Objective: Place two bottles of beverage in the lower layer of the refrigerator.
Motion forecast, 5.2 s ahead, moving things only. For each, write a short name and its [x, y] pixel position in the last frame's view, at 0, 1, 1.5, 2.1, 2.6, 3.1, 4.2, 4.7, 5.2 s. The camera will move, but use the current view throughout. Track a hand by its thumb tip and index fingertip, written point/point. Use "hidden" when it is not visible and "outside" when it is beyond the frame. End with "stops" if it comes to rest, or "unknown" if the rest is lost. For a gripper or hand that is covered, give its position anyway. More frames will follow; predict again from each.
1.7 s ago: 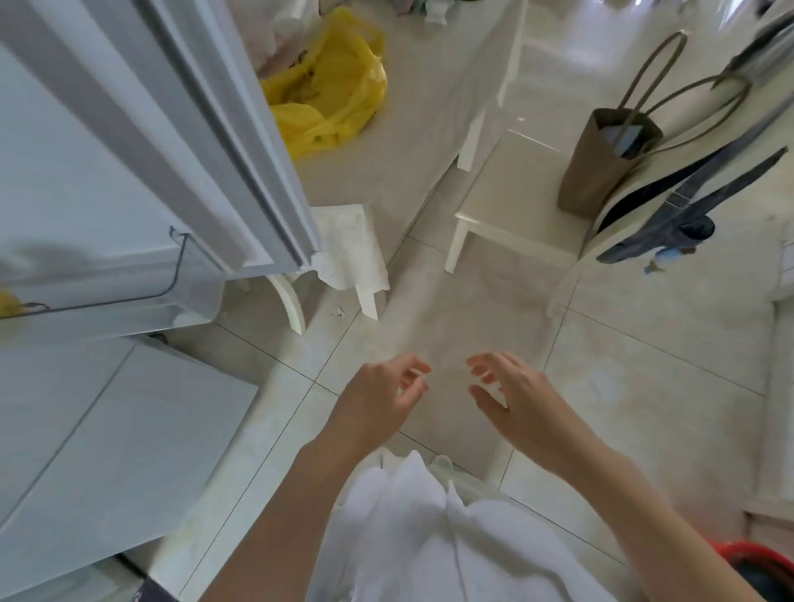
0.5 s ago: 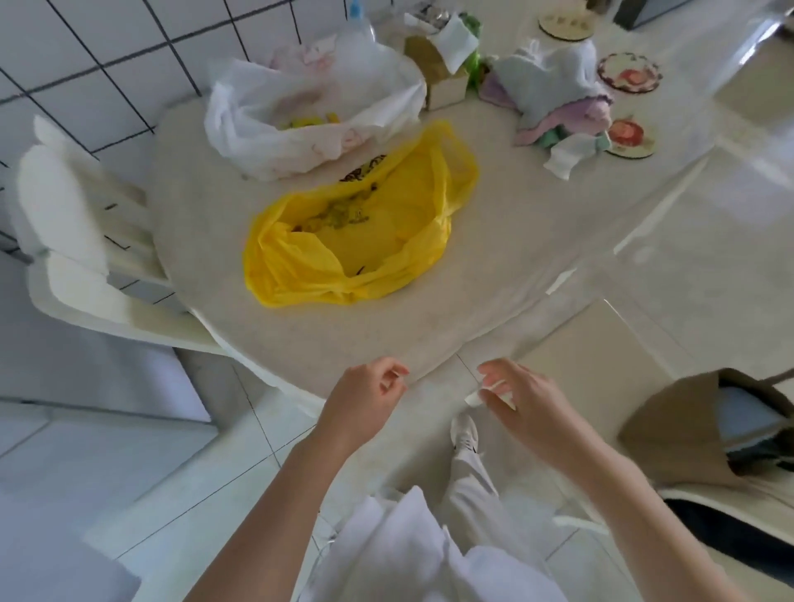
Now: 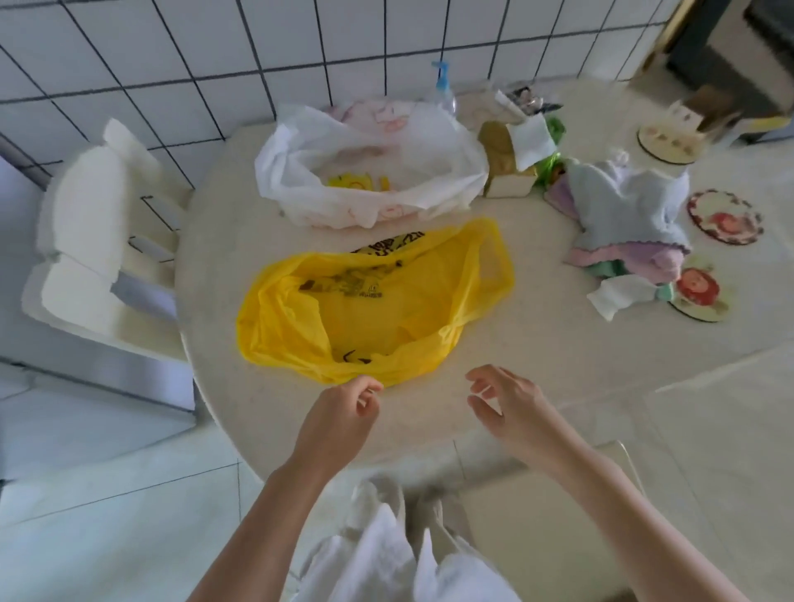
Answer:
clear water bottle with purple cap: hidden hidden hidden [323, 131] [310, 135] [321, 142] [336, 134] [311, 129] [270, 107]
yellow-label drink bottle: [355, 182] [355, 182] [355, 182] [355, 182] [355, 182] [355, 182] [348, 123] [347, 128] [334, 103]
white plastic bag: [370, 164] [371, 129] [377, 164] [376, 148] [368, 145] [378, 148] stops
left hand: [374, 396]/[382, 389] [320, 171]/[323, 155] [329, 152]/[333, 150] [290, 131]/[289, 110] [268, 132]/[277, 107] [298, 159]/[301, 132] [338, 153]/[317, 139] [332, 141]/[304, 138] [297, 115]/[266, 119]
right hand: [470, 397]/[466, 379] [396, 163]/[392, 152] [384, 147]/[376, 139] [362, 126]/[350, 95] [352, 126]/[337, 108] [360, 145]/[344, 114] [371, 117]/[368, 114] [346, 149]/[356, 120] [328, 131]/[336, 89]

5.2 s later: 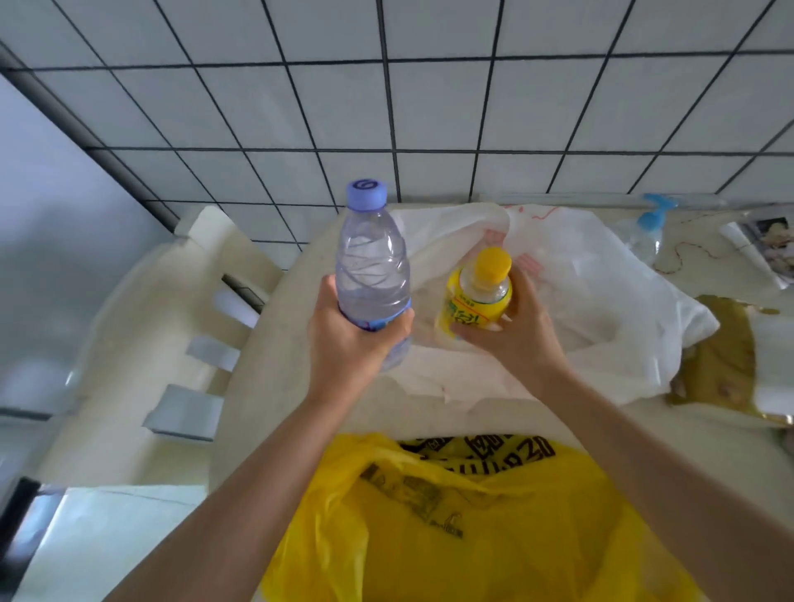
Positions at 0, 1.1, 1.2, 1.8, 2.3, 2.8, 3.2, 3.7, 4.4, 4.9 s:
clear water bottle with purple cap: [375, 279] outside outside hidden hidden hidden outside outside outside outside
yellow-label drink bottle: [473, 298] outside outside outside hidden outside outside outside outside outside
left hand: [409, 311]/[366, 290] outside outside unknown
right hand: [451, 331]/[483, 266] outside outside unknown

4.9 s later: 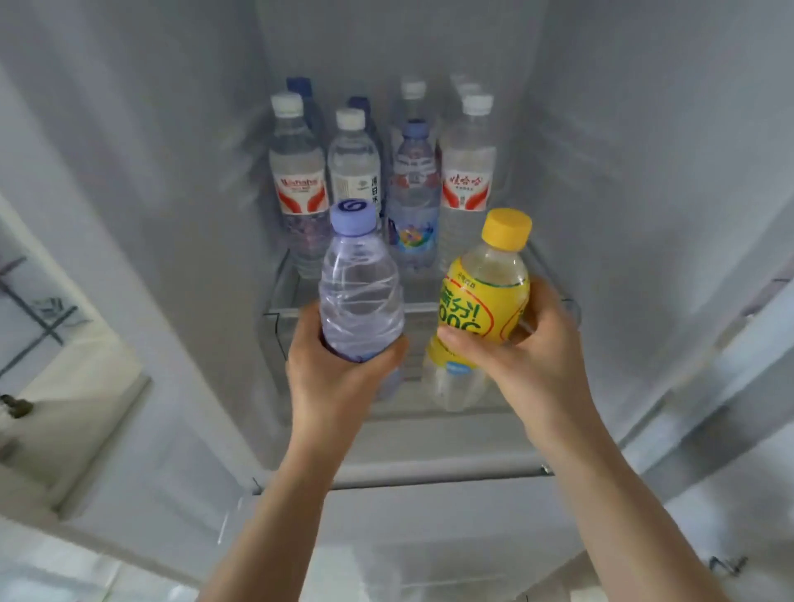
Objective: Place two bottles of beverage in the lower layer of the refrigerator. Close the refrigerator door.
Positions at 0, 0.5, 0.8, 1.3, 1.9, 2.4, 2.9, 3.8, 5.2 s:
clear water bottle with purple cap: [362, 302] [340, 212] [336, 221] [338, 224] [336, 233] [336, 233] [336, 233] [336, 233] hidden
yellow-label drink bottle: [478, 310] [421, 199] [417, 210] [416, 215] [412, 219] [412, 219] [412, 219] [412, 219] hidden
white upper refrigerator door: [738, 509] [738, 509] [738, 509] [738, 509] [738, 509] [738, 509] [738, 509] [738, 509] [541, 431]
left hand: [402, 346]/[359, 311] [381, 237]/[337, 211] [374, 253]/[335, 231] [371, 269]/[310, 229] [357, 462]/[363, 424] outside outside unknown
right hand: [439, 334]/[483, 290] [388, 216]/[430, 173] [390, 223]/[437, 175] [398, 268]/[429, 235] [417, 423]/[428, 387] outside outside unknown

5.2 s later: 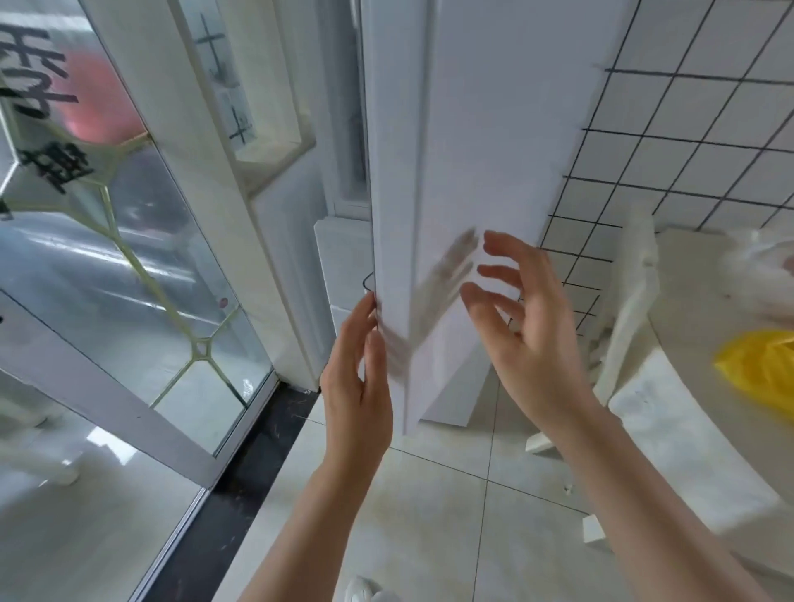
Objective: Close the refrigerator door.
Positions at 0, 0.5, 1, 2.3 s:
white upper refrigerator door: [478, 174] [473, 163] [445, 151] [488, 157]
left hand: [373, 331]/[372, 294] [290, 222]/[296, 210] [268, 165]/[280, 174] [313, 132]/[295, 125]
right hand: [467, 284]/[483, 238] [343, 238]/[354, 183] [337, 176]/[319, 138] [348, 139]/[337, 112]

